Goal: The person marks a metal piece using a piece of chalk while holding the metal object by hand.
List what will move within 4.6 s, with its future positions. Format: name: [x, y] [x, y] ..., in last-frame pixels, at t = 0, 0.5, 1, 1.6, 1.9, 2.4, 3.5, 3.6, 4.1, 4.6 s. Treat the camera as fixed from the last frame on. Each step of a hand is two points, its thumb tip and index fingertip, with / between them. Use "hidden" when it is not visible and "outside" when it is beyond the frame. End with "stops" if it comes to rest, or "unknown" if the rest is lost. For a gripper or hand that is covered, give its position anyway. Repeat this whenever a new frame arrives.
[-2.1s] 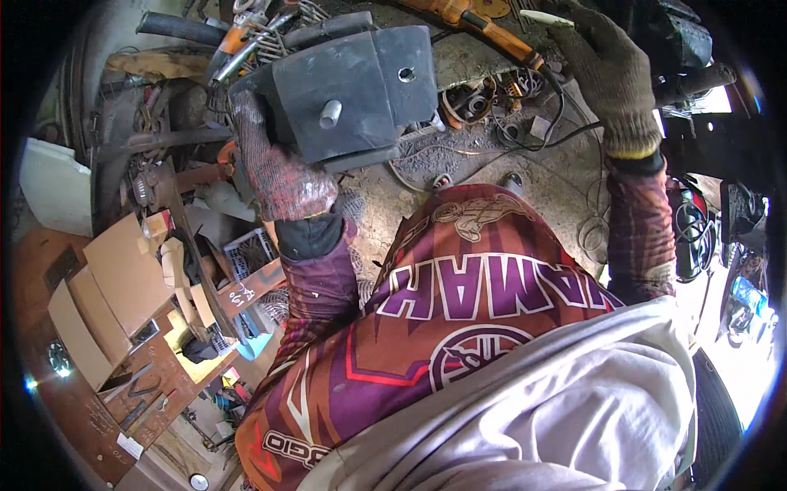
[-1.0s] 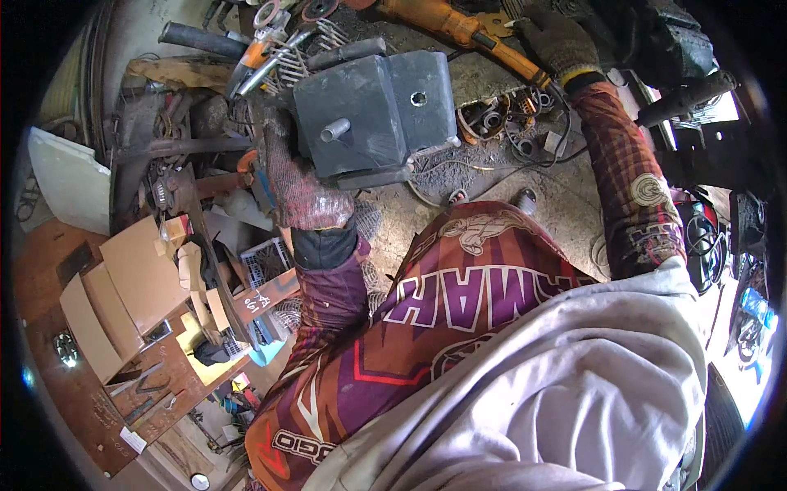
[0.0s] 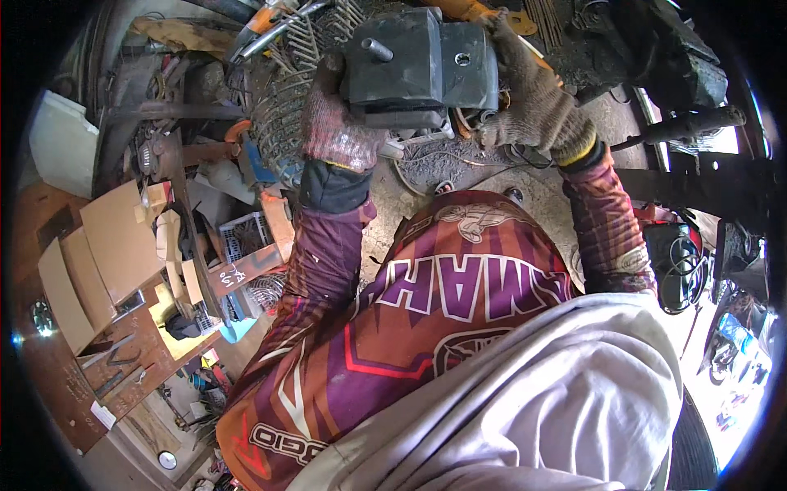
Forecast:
dark metal mount with threaded stud: [418, 64] [429, 77] [432, 97] [438, 100] [435, 91] [436, 113] [439, 98] [440, 94] [445, 72] [464, 59]
dark metal mount with chalk mark: [403, 119] [401, 132] [406, 156] [420, 160] [427, 151] [426, 178] [436, 159] [439, 157] [455, 141] [483, 129]
left hand: [318, 60]/[366, 40] [333, 69]/[379, 57] [327, 94]/[369, 69] [340, 80]/[376, 68] [345, 69]/[377, 59] [333, 83]/[373, 66] [329, 69]/[391, 57] [314, 74]/[383, 55] [310, 62]/[377, 34] [391, 83]/[398, 52]
right hand: [473, 142]/[492, 19] [461, 146]/[497, 27] [459, 158]/[515, 44] [465, 169]/[522, 46] [470, 155]/[520, 45] [473, 155]/[529, 51] [544, 67]/[472, 61] [523, 85]/[486, 62] [502, 174]/[531, 38] [514, 180]/[567, 27]

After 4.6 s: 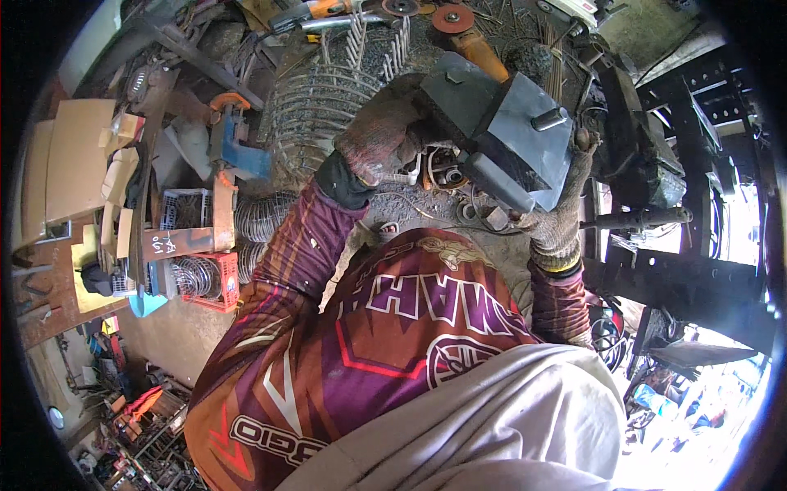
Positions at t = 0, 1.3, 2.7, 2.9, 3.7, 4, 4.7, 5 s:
dark metal mount with threaded stud: [504, 125] [508, 159] [475, 29] [471, 27] [523, 16] [528, 26] hidden hidden
dark metal mount with chalk mark: [494, 183] [468, 198] [532, 204] [543, 209] [549, 202] [548, 187] [534, 188] [490, 187]
left hand: [435, 117]/[450, 95] [476, 203]/[549, 113] [498, 30]/outside [500, 23]/outside [526, 13]/outside [539, 26]/[560, 2] [522, 91]/[507, 56] [458, 222]/[453, 207]
right hand: [515, 227]/[583, 131] [516, 211]/[533, 133] [516, 261]/[602, 214] [528, 262]/[610, 220] [526, 255]/[608, 227] [520, 230]/[611, 214] [532, 236]/[591, 188] [494, 251]/[553, 177]

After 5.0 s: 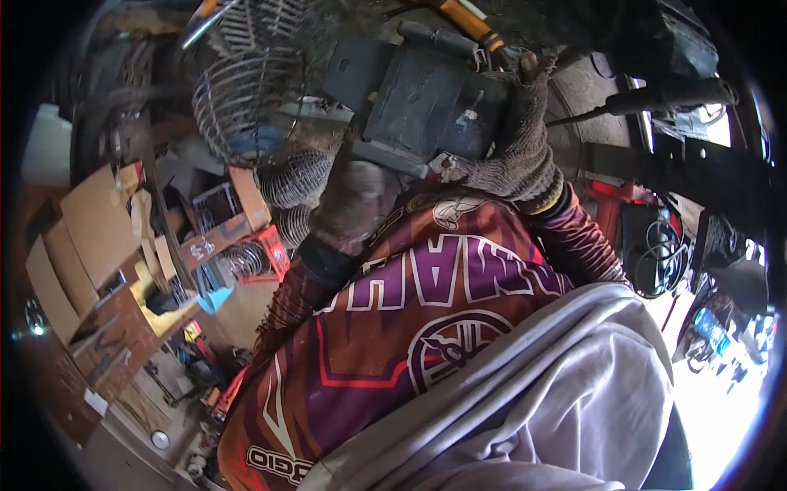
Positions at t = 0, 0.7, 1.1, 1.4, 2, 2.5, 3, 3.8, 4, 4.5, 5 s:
dark metal mount with chalk mark: [421, 101] [370, 100] [360, 92] [359, 86] [394, 64] [399, 98] [379, 97] [380, 68] [381, 52] [388, 37] [388, 37]
left hand: [393, 157]/[393, 138] [327, 134]/[327, 99] [327, 137]/[324, 123] [330, 112]/[330, 84] [360, 97]/[374, 84] [279, 69]/[332, 62] [318, 115]/[349, 100] [377, 14]/outside outside [385, 10]/outside [369, 48]/[352, 28]
right hand: [448, 178]/[511, 60] [525, 18]/[535, 2] [390, 25]/[402, 6] [390, 18]/[403, 3] [482, 80]/[481, 55] [479, 52]/[470, 25] [463, 16]/outside [445, 104]/[432, 87] [441, 83]/[425, 73] [448, 78]/[427, 71] [442, 80]/[430, 66]

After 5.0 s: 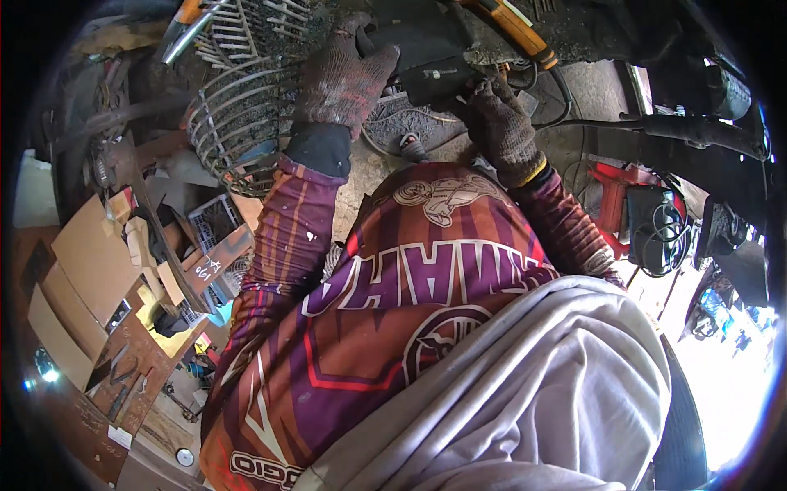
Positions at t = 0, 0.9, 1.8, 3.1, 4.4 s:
left hand: [394, 53]/[368, 28] [397, 74]/[363, 31] [447, 147]/[463, 116] [414, 78]/[404, 76] [349, 5]/[334, 14]
right hand: [480, 92]/[462, 73] [480, 96]/[471, 75] [468, 145]/[470, 92] [452, 25]/[470, 28] [476, 45]/[476, 58]

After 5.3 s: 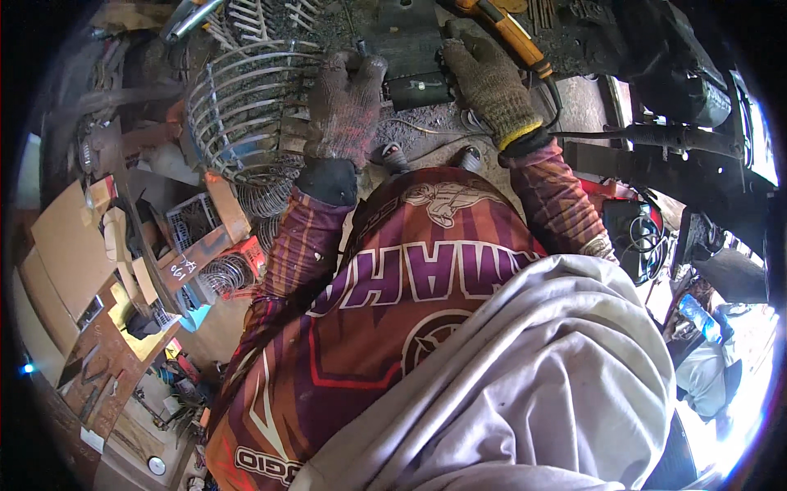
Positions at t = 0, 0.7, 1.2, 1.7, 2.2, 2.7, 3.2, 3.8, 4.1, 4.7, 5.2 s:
small dark metal bolt: [363, 50] [369, 63] [391, 100] [403, 81] [397, 80] [400, 81] [403, 81] [400, 80] [399, 80] [398, 82] [382, 92]
left hand: [380, 62]/[361, 65] [380, 74]/[367, 66] [399, 108]/[393, 91] [403, 90]/[397, 73] [405, 89]/[396, 69] [409, 91]/[402, 69] [412, 89]/[405, 71] [407, 89]/[400, 64] [406, 90]/[395, 63] [410, 94]/[397, 63] [393, 100]/[378, 76]
right hand: [447, 46]/[450, 43] [462, 45]/[471, 34] [461, 119]/[455, 110] [453, 140]/[446, 134] [452, 159]/[446, 154] [453, 163]/[448, 158] [449, 169]/[447, 163] [453, 170]/[451, 164] [455, 170]/[450, 166] [454, 170]/[451, 165] [475, 164]/[475, 159]

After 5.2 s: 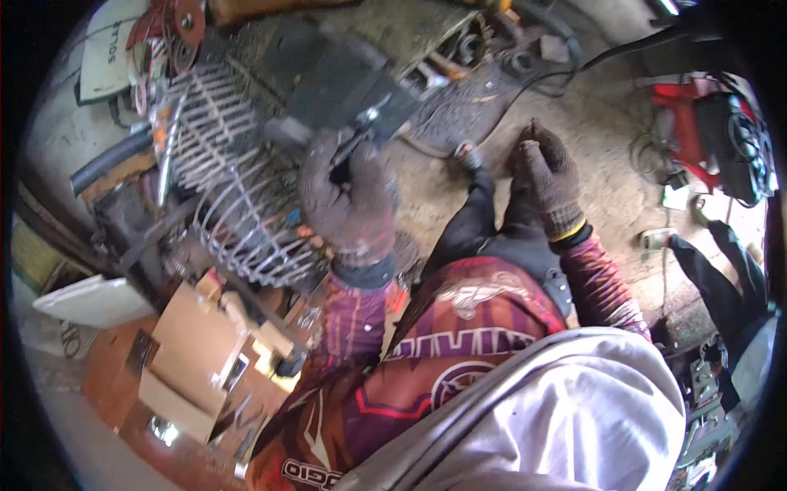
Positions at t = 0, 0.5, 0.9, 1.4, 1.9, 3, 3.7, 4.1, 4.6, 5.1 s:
white chalk stick: hidden outside [440, 6] [463, 96] [460, 208] [502, 164] [504, 163] [504, 155] [422, 118] [400, 112]
small dark metal bolt: [348, 147] [372, 169] [372, 174] [402, 186] [430, 198] [357, 118] [361, 118] stops
left hand: [366, 148]/[332, 134] [384, 177]/[357, 166] [383, 186]/[361, 182] [408, 198]/[401, 153] [432, 212]/[431, 186] [369, 134]/[340, 117] [374, 127]/[348, 110] [369, 127]/[350, 112] stops
right hand: [527, 145]/[528, 135] outside outside [511, 103]/[490, 72] [479, 213]/[470, 174] [512, 166]/[504, 146] [514, 163]/[509, 140] [512, 160]/[507, 141] [438, 131]/[436, 93] [417, 118]/[404, 87]

